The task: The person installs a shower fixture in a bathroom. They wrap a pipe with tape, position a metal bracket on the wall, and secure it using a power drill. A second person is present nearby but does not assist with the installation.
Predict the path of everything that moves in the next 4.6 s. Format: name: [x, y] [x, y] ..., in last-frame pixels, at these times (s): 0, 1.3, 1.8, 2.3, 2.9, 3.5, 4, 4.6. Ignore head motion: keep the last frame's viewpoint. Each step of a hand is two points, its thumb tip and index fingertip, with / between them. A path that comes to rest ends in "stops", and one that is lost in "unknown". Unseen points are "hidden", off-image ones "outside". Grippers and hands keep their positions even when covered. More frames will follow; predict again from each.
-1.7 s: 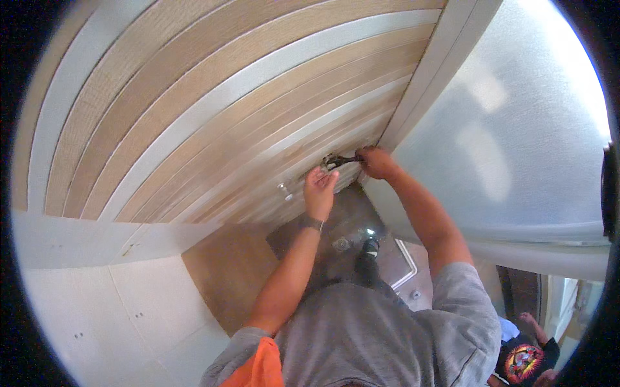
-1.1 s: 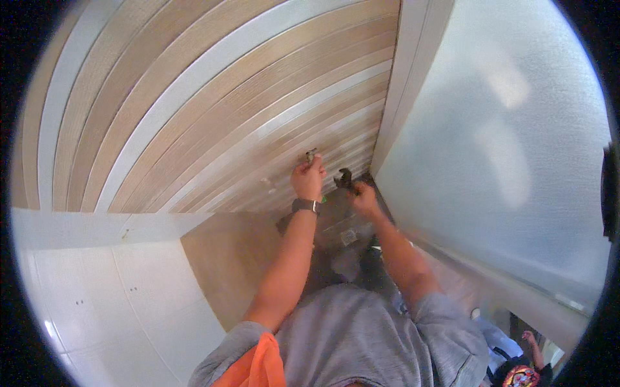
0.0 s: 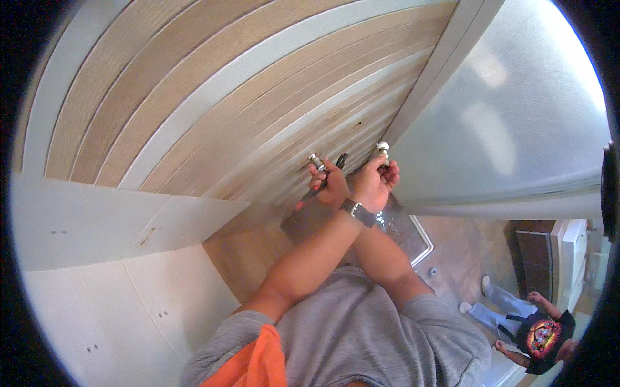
adjustable wrench with red handle: [325, 180] [466, 259] [459, 256] [466, 247] [443, 255] [437, 257] stops
metal offset pipe fitting: [384, 154] [416, 205] [428, 226] [434, 232] [432, 229] [438, 228] [442, 223] [444, 225]
metal offset pipe fitting: [317, 163] [444, 242] [446, 242] [450, 242] [441, 237] [448, 236] stops
round chrome flange cover: [433, 271] [433, 271] [433, 271] [433, 271] [433, 271] [429, 274] [457, 241] [454, 235]
round chrome flange cover: hidden [431, 272] [431, 272] [431, 272] [431, 272] [444, 259] [456, 245] [452, 239]
left hand: [382, 155]/[384, 157] [423, 210]/[418, 202] [431, 231]/[430, 224] [437, 235]/[435, 234] [433, 233]/[433, 230] [438, 234]/[441, 228] [445, 229]/[445, 224] [446, 230]/[447, 227]
right hand: [325, 156]/[313, 163] [429, 238]/[430, 240] [428, 239]/[428, 243] [439, 238]/[435, 242] [428, 256]/[430, 259] [425, 275]/[431, 278] [451, 247]/[458, 240] [446, 241]/[455, 234]

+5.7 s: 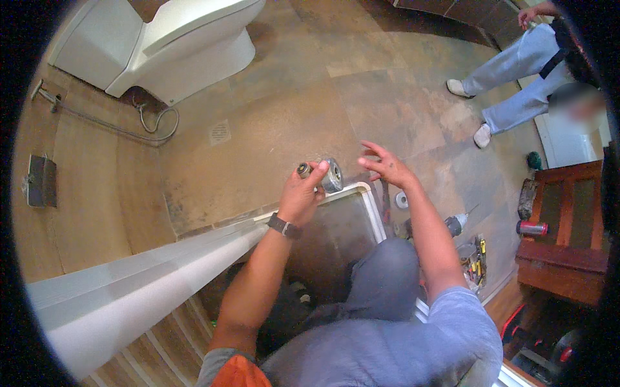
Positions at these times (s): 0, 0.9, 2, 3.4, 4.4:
metal offset pipe fitting: [321, 177] [316, 174] [325, 164] [322, 164] [320, 162]
round chrome flange cover: [331, 175] [343, 161] [350, 162] [351, 156] [344, 157]
right hand: [359, 165]/[364, 147] [332, 185]/[329, 146] [346, 137]/[332, 164] [333, 173]/[338, 155] [340, 175]/[338, 138]

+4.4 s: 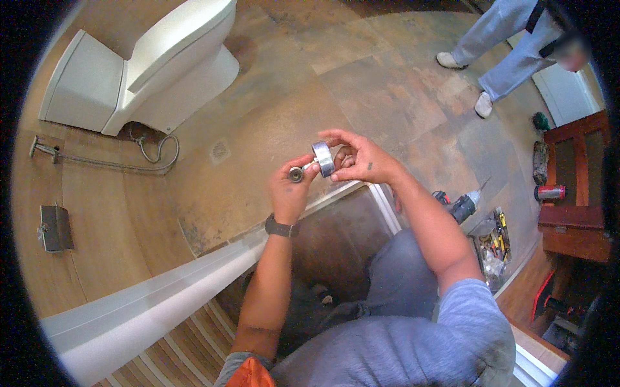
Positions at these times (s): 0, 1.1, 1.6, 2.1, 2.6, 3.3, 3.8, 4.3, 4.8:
metal offset pipe fitting: [295, 174] [294, 174] [297, 176] [300, 175] [299, 173] [301, 161] [314, 166] [332, 178] [335, 162]
metal offset pipe fitting: [310, 165] [313, 166] [319, 167] [324, 166] [349, 153] [372, 150] [410, 124] [413, 152] [404, 146]
round chrome flange cover: [323, 159] [327, 160] [333, 161] [337, 160] [340, 156] [365, 152] [414, 122] [410, 151] [403, 149]
round chrome flange cover: [415, 185] [415, 185] [415, 185] [415, 185] [415, 185] [415, 185] [415, 185] [415, 185] [404, 159]
left hand: [314, 167]/[309, 159] [315, 167]/[310, 158] [317, 170]/[312, 160] [320, 168]/[315, 158] [317, 169]/[314, 160] [322, 155]/[319, 145] [333, 161]/[329, 156] [332, 182]/[334, 173] [337, 165]/[332, 158]
right hand: [330, 175]/[321, 138] [334, 171]/[328, 121] [333, 154]/[335, 156] [334, 152]/[329, 156] [336, 160]/[329, 144] [344, 152]/[341, 144] [408, 122]/[407, 123] [417, 159]/[418, 162] [399, 168]/[410, 152]

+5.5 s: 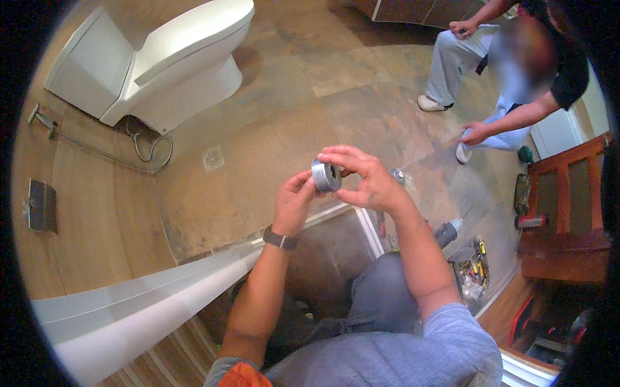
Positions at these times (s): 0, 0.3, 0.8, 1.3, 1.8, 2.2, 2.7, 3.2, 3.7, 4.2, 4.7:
left hand: [313, 178]/[318, 170] [314, 181]/[317, 177] [317, 179]/[319, 178] [327, 184]/[324, 174] [319, 181]/[317, 169] [312, 182]/[312, 172] [315, 183]/[314, 173] [315, 184]/[314, 173] [314, 185]/[313, 174] [313, 185]/[313, 173] [318, 185]/[318, 173]
right hand: [339, 192]/[322, 156] [341, 199]/[324, 165] [335, 197]/[327, 163] [340, 155]/[334, 177] [344, 179]/[344, 144] [343, 168]/[346, 136] [341, 181]/[342, 145] [344, 171]/[335, 155] [336, 196]/[333, 152] [337, 195]/[333, 146] [341, 175]/[336, 159]

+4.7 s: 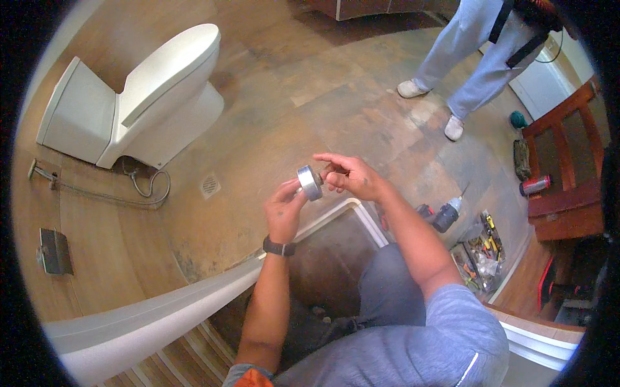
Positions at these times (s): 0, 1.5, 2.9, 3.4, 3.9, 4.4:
metal offset pipe fitting: [301, 187] [502, 60] hidden hidden hidden hidden
round chrome flange cover: [310, 183] [504, 46] hidden hidden hidden hidden
left hand: [305, 192]/[303, 181] [328, 220]/[319, 203] outside unknown
right hand: [322, 179]/[317, 164] [514, 57]/[512, 53] [221, 295]/[246, 276] unknown

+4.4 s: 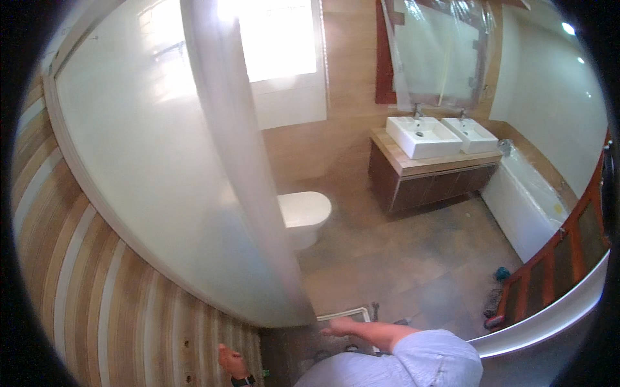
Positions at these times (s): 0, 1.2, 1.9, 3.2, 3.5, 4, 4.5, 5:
left hand: [235, 343]/[238, 343] [216, 315]/[232, 312] [266, 345]/[266, 348] [325, 317]/[321, 321] [342, 312]/[338, 320] [338, 255]/[330, 265] [355, 254]/[347, 263] [375, 273]/[370, 280]
right hand: [323, 335]/[335, 332] [320, 348]/[316, 344] [400, 272]/[395, 277] [370, 269]/[377, 275] [387, 246]/[392, 251] [408, 220]/[412, 224] [391, 193]/[393, 196] [374, 202]/[374, 202]

